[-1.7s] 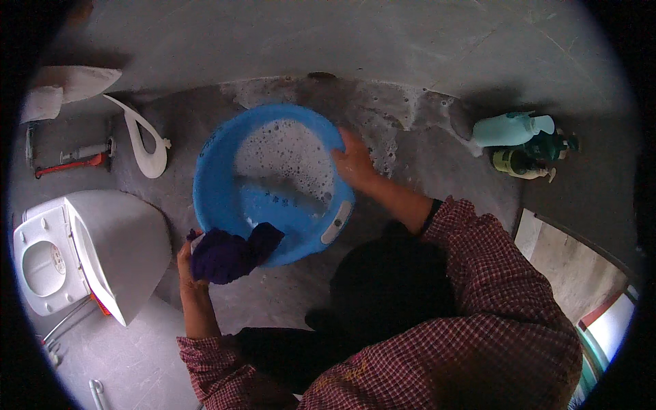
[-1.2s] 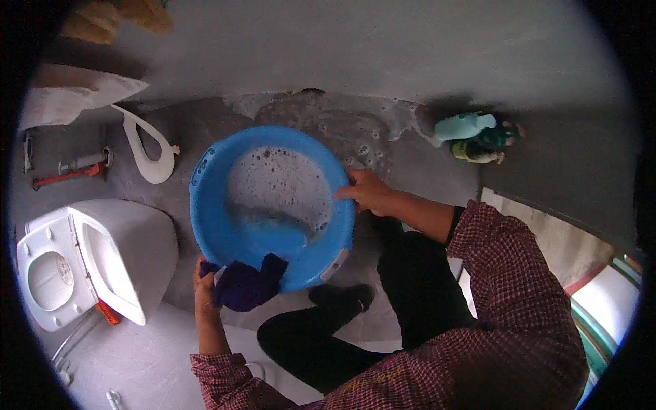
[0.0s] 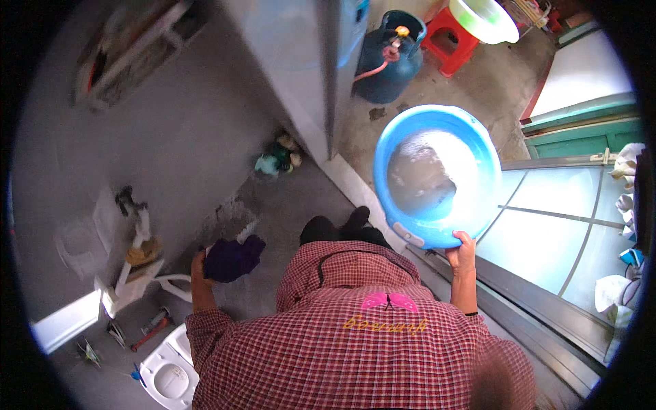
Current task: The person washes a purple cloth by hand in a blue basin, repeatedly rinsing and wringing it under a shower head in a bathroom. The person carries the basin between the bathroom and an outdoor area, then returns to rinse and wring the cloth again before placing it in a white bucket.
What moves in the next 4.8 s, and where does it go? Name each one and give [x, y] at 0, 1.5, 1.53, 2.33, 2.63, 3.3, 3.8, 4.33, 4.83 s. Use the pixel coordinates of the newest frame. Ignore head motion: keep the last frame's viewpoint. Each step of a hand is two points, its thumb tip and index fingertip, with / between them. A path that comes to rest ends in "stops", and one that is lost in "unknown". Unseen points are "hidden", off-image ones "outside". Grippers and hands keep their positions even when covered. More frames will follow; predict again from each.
blue plastic basin: [438, 177] outside outside outside outside outside outside outside outside
purple cloth: [232, 259] [391, 192] [393, 192] [471, 111] [486, 115] [499, 105] [502, 130] [498, 123] [472, 95]
left hand: [206, 250]/[215, 248] [383, 185]/[386, 189] [385, 184]/[387, 188] [464, 109]/[464, 116] [480, 115]/[481, 119] [495, 107]/[495, 109] [494, 136]/[499, 138] [489, 128]/[492, 130] [465, 98]/[465, 99]
right hand: [454, 233]/[454, 221] outside outside outside outside outside outside outside outside

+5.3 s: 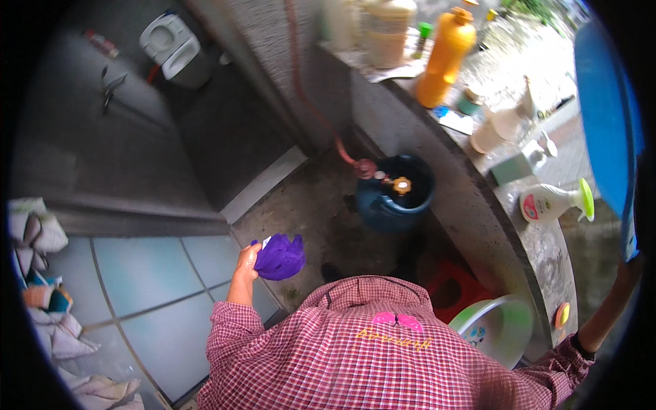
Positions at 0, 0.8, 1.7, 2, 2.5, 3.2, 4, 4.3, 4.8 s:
blue plastic basin: [610, 128] [226, 144] [194, 87] [182, 71] [168, 77] [175, 80] [195, 77] [205, 78] [217, 88]
purple cloth: [279, 257] [193, 155] [193, 100] [182, 81] [170, 86] [176, 89] [195, 86] [205, 87] [219, 96]
left hand: [261, 245]/[263, 244] [170, 165]/[182, 152] [132, 111]/[133, 118] [123, 107]/[125, 113] [119, 110]/[123, 110] [126, 106]/[129, 109] [151, 98]/[153, 99] [175, 100]/[177, 101] [206, 107]/[207, 108]

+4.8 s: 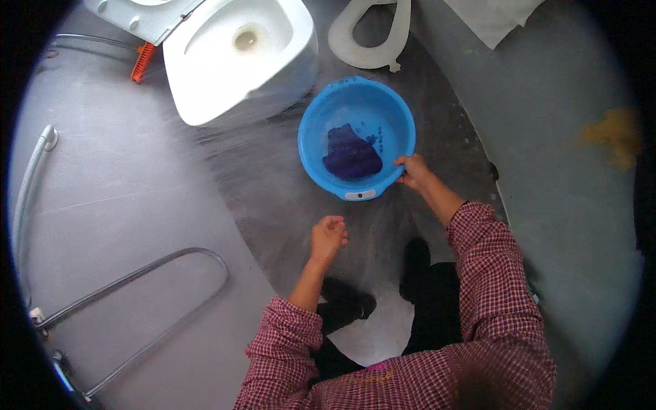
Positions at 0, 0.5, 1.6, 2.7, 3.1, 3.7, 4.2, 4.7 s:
blue plastic basin: [357, 138] [363, 141] [384, 156] [384, 156] [384, 156] [370, 152] [376, 156] [298, 128]
purple cloth: [352, 154] [354, 153] [351, 146] [360, 151] [354, 155] [366, 164] [370, 170] [305, 163]
left hand: [342, 223]/[343, 220] [349, 178]/[343, 171] [343, 135]/[355, 135] [347, 145]/[330, 143] [348, 154]/[349, 162] [353, 153]/[350, 149] [308, 192]/[302, 185] unknown
right hand: [395, 159]/[393, 155] [411, 144]/[421, 128] [354, 147]/[361, 139] [385, 148]/[384, 136] [361, 174]/[364, 161] [412, 163]/[421, 157] [421, 188]/[422, 186] [414, 194]/[414, 183]

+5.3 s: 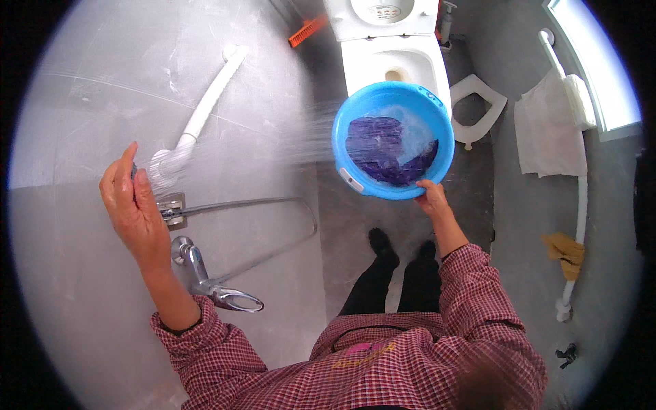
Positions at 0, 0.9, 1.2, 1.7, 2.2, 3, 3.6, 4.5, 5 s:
blue plastic basin: [394, 140] [377, 122] stops
purple cloth: [383, 151] [371, 134] [368, 132] [368, 132] [367, 129] [361, 124] [378, 120] [382, 147] [382, 134]
chrome shower head: [133, 174] [129, 214] [133, 221] stops
left hand: [139, 174]/[136, 149] [119, 209]/[115, 194] [124, 227]/[115, 205] [244, 254]/[222, 240] [368, 165]/[360, 177] [366, 169]/[360, 167] stops
right hand: [418, 180]/[420, 179] [405, 156]/[406, 154] [401, 156]/[402, 153] [401, 156]/[403, 155] [401, 158]/[401, 156] [377, 152]/[377, 145] [389, 146]/[375, 118] [367, 140]/[372, 135] [390, 171]/[382, 136]

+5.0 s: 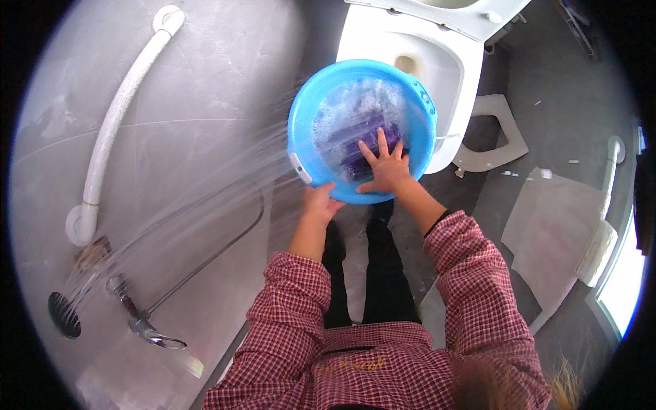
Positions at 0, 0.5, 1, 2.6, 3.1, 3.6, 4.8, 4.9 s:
blue plastic basin: [362, 131] [369, 129] [368, 126] [365, 134] [366, 132] [366, 132] [393, 117] [389, 120]
purple cloth: [366, 143] [367, 145] [368, 141] [355, 147] [354, 138] [337, 138] [387, 114] [383, 117]
chrome faucet lever: [166, 342] [166, 342] [145, 332] [159, 335] [159, 335] hidden hidden hidden
left hand: [334, 182]/[327, 174] [262, 218]/[247, 208] [165, 311]/[147, 300] [305, 159]/[300, 121] [338, 127]/[347, 140] [336, 130]/[348, 127] [364, 116]/[354, 105] [362, 117]/[352, 107]
right hand: [361, 195]/[365, 145] [380, 196]/[368, 164] [379, 192]/[368, 164] [370, 144]/[388, 135] [365, 127]/[364, 127] [334, 128]/[345, 129] [442, 136]/[444, 137] [440, 137]/[444, 141]

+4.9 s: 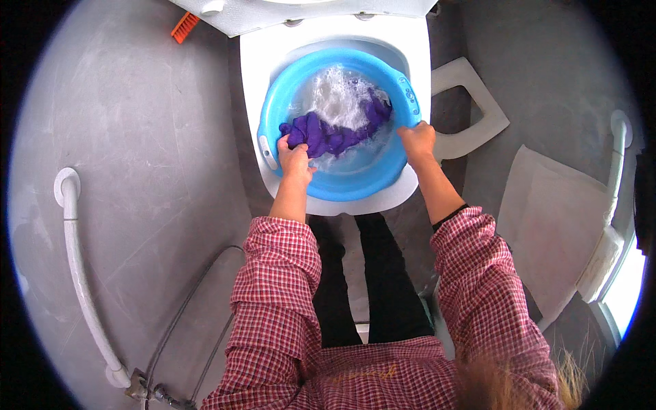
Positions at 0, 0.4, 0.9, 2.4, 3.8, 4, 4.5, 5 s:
purple cloth: [330, 132] [331, 134] [320, 136] [317, 133] [334, 125] hidden [342, 98] [340, 102]
left hand: [307, 145]/[293, 135] [308, 141]/[297, 138] [301, 123]/[327, 126] [317, 120]/[332, 116] [212, 153]/[149, 144] unknown
right hand: [402, 129]/[408, 130] [402, 111]/[411, 109] [317, 148]/[319, 150] [307, 142]/[321, 138] [435, 127]/[437, 93] unknown

